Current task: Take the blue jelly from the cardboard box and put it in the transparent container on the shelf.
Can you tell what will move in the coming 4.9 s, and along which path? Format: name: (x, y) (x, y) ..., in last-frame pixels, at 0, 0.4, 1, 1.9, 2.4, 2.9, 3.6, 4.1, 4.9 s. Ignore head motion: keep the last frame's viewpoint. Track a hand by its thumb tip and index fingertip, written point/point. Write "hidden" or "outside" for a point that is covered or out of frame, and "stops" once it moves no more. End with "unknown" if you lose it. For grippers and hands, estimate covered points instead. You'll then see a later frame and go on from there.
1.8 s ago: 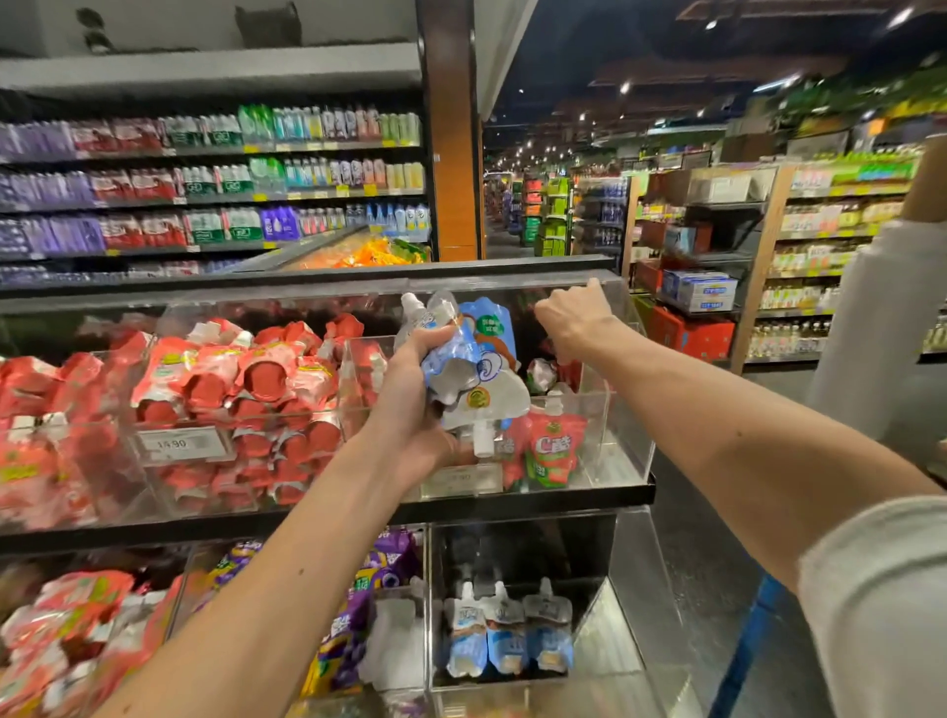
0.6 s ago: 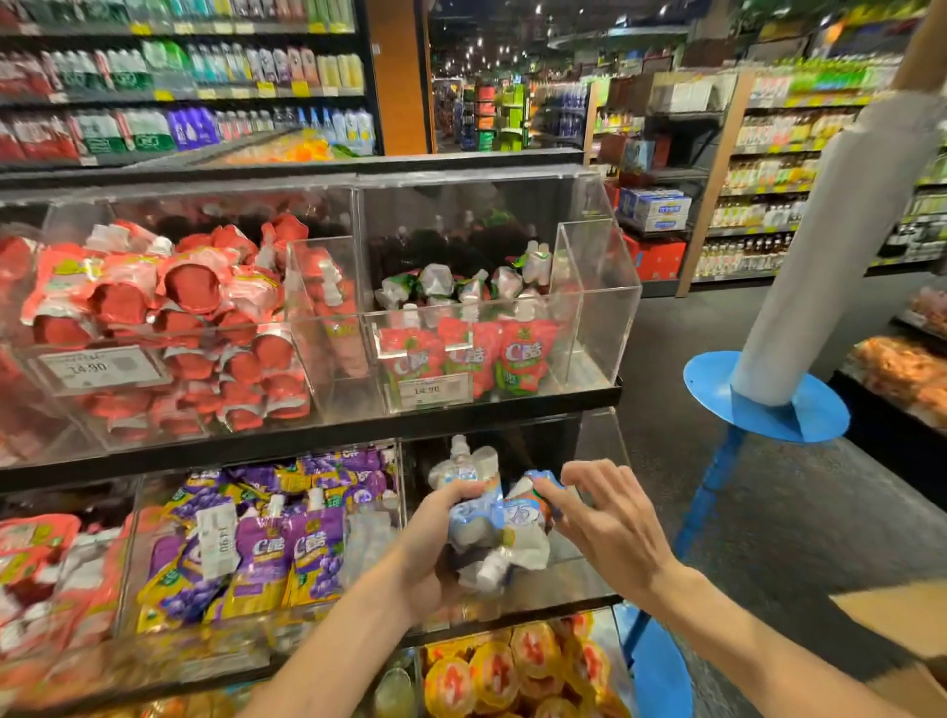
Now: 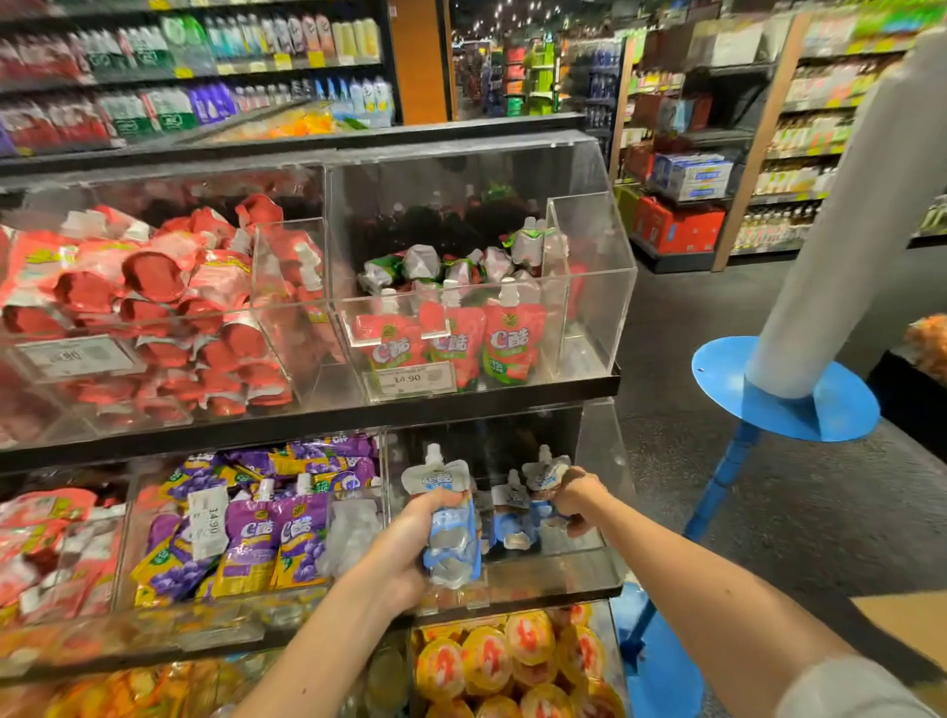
blue jelly pouch: (445, 521) (480, 483) (476, 480) (470, 483) (506, 491) (525, 494) (588, 517) hidden hidden
blue jelly pouch: (547, 481) (556, 501) hidden hidden hidden hidden hidden hidden hidden
blue jelly pouch: hidden hidden (505, 483) (553, 495) hidden hidden hidden hidden hidden
left hand: (467, 503)/(473, 513) (502, 468)/(506, 476) (487, 468)/(505, 468) (484, 472)/(492, 480) (523, 492)/(513, 488) (514, 497)/(519, 499) (634, 531)/(643, 528) outside outside
right hand: (563, 513)/(563, 504) (567, 524)/(569, 522) (517, 492)/(505, 508) (565, 495)/(567, 484) (536, 486)/(539, 484) (536, 497)/(538, 501) (686, 570)/(678, 542) outside outside

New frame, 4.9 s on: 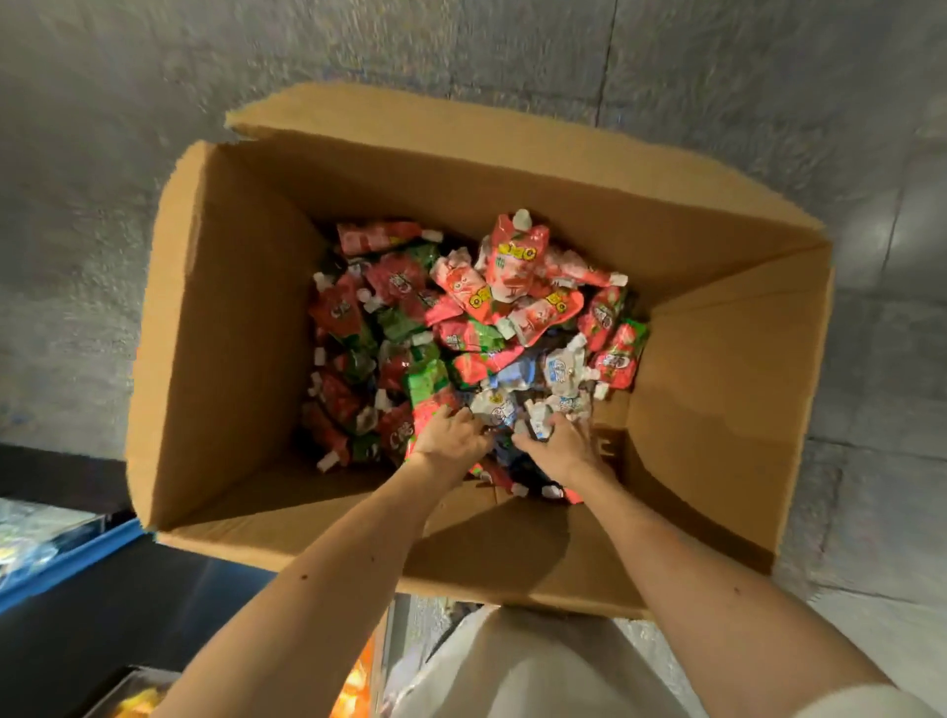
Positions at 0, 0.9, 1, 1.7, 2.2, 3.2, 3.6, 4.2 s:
bunch of blue jelly pouches: (559, 412) (567, 442) (571, 431) (557, 401) (472, 447) outside outside outside
red and green jelly pouch: hidden hidden hidden hidden (332, 441) outside outside outside
red jelly pouch with yellow lettering: (466, 287) (466, 287) (466, 287) (463, 315) (354, 541) outside outside outside
left hand: (462, 459)/(486, 431) (495, 449)/(496, 417) (500, 412)/(498, 380) (431, 357)/(436, 356) (341, 477)/(350, 468) outside outside outside
right hand: (511, 435)/(544, 423) (552, 434)/(557, 403) (551, 413)/(564, 386) (550, 380)/(569, 380) (457, 438)/(463, 416) outside outside outside

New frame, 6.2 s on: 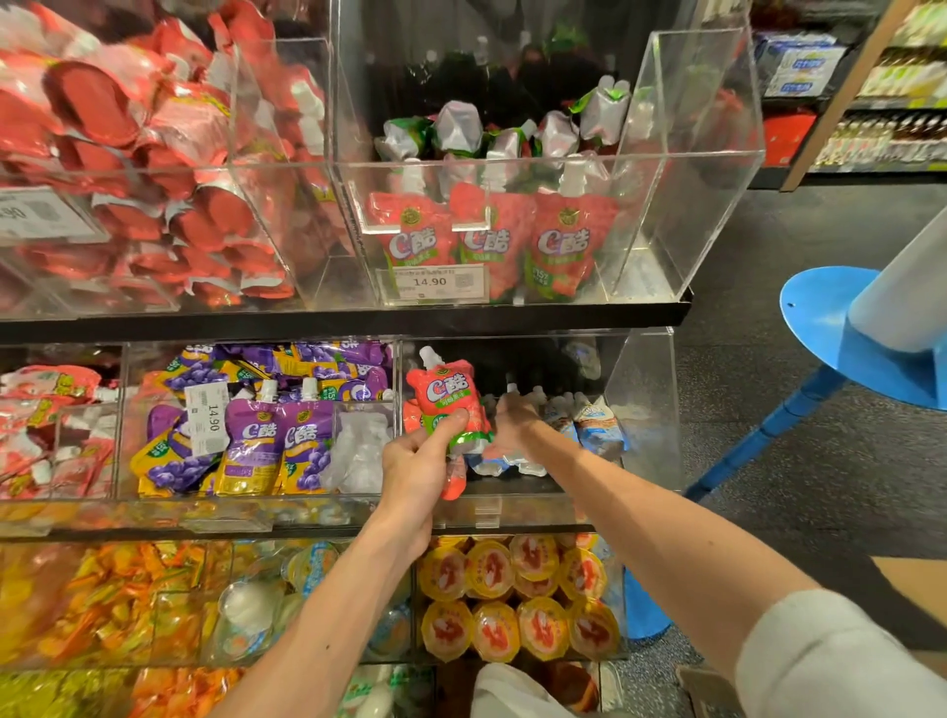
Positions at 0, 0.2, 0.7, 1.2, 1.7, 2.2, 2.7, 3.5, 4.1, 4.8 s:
bunch of blue jelly pouches: (503, 441) (500, 439) (485, 435) (466, 429) (466, 429) (466, 429) (466, 429) hidden hidden hidden
red and green jelly pouch: (450, 404) (448, 407) (451, 416) (523, 180) (501, 100) (535, 133) hidden hidden hidden hidden
red jelly pouch with yellow lettering: (448, 474) (447, 477) (442, 486) (413, 280) outside (393, 60) (307, 47) outside outside outside
left hand: (464, 412)/(472, 427) (464, 414)/(473, 435) (466, 417)/(473, 440) (456, 262)/(467, 200) outside (408, 68)/outside (285, 14)/outside outside outside outside
right hand: (482, 417)/(497, 416) (478, 430)/(493, 414) (482, 389)/(482, 439) (530, 199)/(511, 182) (485, 58)/(520, 96) (541, 75)/(542, 83) outside/(383, 69) outside outside outside

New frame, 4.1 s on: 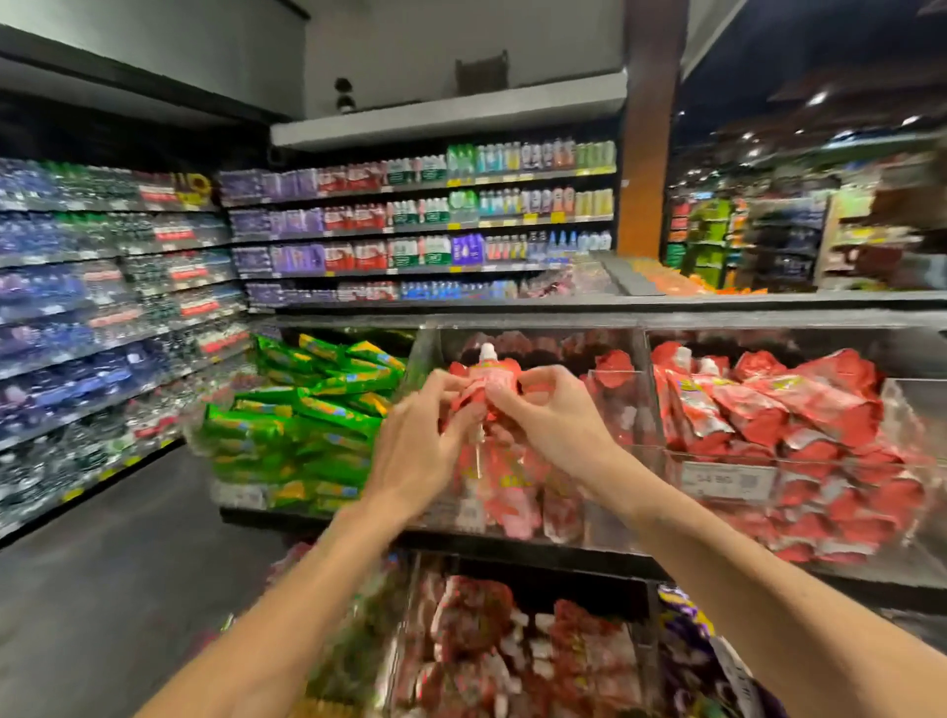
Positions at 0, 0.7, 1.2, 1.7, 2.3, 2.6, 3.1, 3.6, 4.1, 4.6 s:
red jelly pouch with yellow lettering: (487, 391) (462, 375) (500, 402) hidden hidden hidden hidden hidden hidden hidden
left hand: (482, 404)/(470, 394) (450, 352)/(443, 342) (482, 401)/(496, 392) unknown
right hand: (486, 383)/(500, 401) (469, 353)/(472, 360) (511, 417)/(515, 427) unknown

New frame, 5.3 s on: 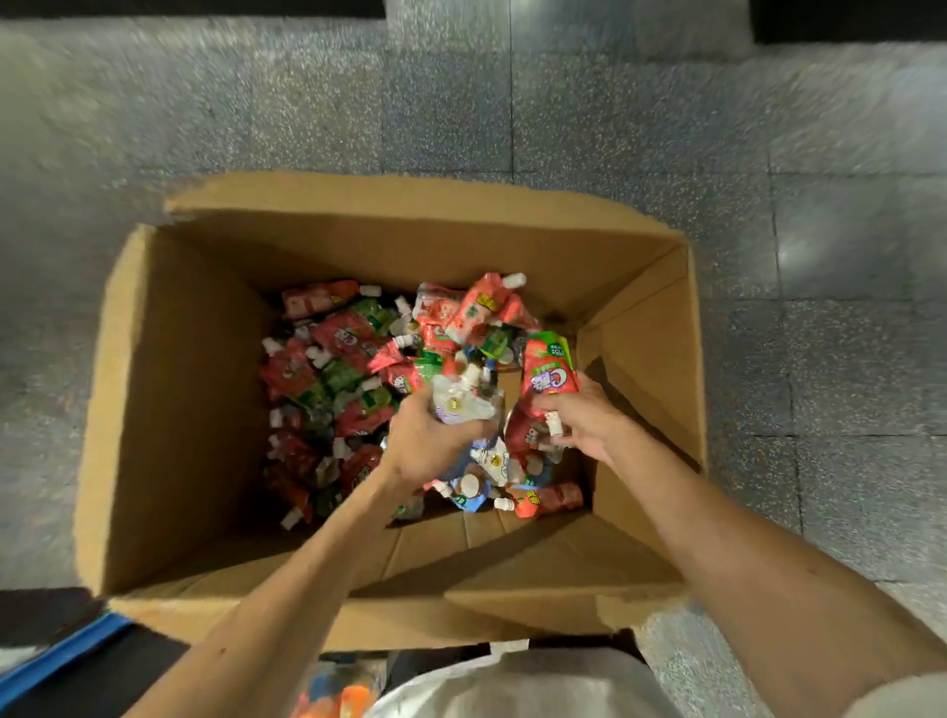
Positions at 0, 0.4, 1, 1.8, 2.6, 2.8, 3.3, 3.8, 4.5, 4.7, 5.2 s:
red and green jelly pouch: (547, 376) (513, 355) hidden hidden hidden hidden hidden hidden hidden hidden hidden
red and green jelly pouch: (525, 429) (474, 415) outside hidden hidden hidden hidden hidden hidden hidden hidden
red jelly pouch with yellow lettering: (476, 314) (368, 426) hidden hidden hidden hidden hidden hidden hidden hidden hidden
blue jelly pouch: (465, 403) (325, 497) hidden hidden hidden hidden hidden hidden hidden hidden hidden
left hand: (493, 425)/(468, 414) (377, 477)/(353, 460) unknown
right hand: (524, 408)/(541, 381) (474, 399)/(485, 356) unknown

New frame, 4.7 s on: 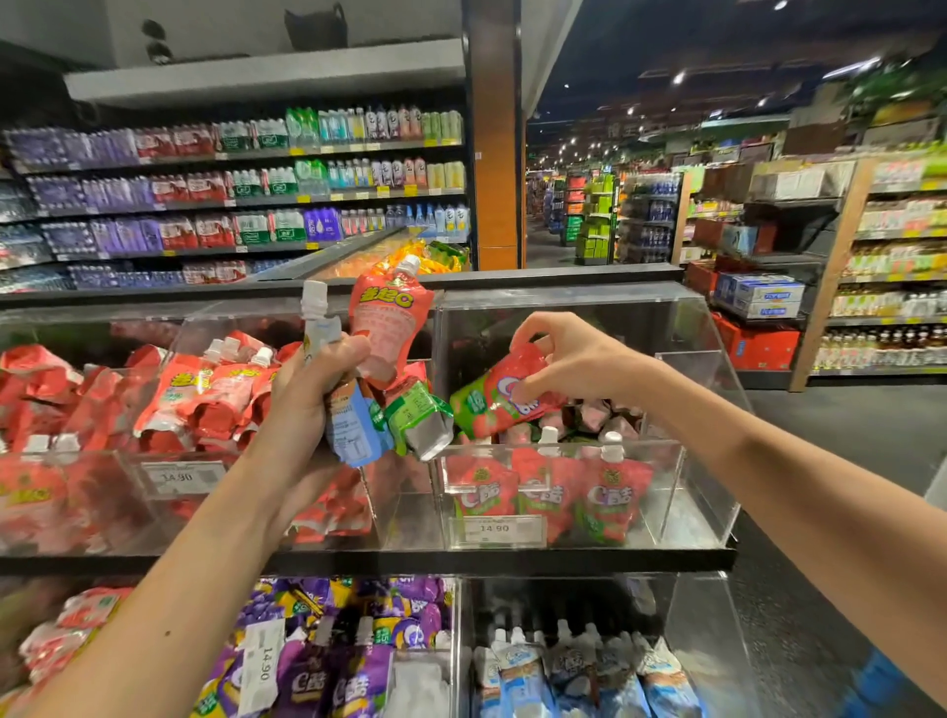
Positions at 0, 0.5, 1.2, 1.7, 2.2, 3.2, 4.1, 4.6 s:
red and green jelly pouch: (506, 395) (502, 412) (511, 427) (521, 453) hidden hidden hidden hidden
red and green jelly pouch: (417, 413) (419, 421) (425, 429) (463, 429) (519, 412) (520, 441) hidden hidden
red jelly pouch with yellow lettering: (388, 321) (393, 325) (407, 334) (437, 333) (469, 311) (447, 337) (526, 361) (538, 374)
blue jelly pouch: (345, 400) (349, 398) (361, 410) (392, 405) (430, 390) (405, 407) (464, 416) (466, 423)
left hand: (369, 348)/(366, 358) (374, 353)/(371, 357) (390, 368)/(383, 355) (421, 358)/(422, 353) (454, 331)/(463, 338) (435, 364)/(426, 359) (520, 385)/(500, 363) (510, 356)/(513, 371)
right hand: (511, 397)/(509, 357) (485, 412)/(489, 392) (497, 417)/(520, 394) (500, 388)/(524, 418) (527, 424)/(517, 379) (522, 410)/(505, 418) (540, 350)/(520, 343) (506, 363)/(532, 361)

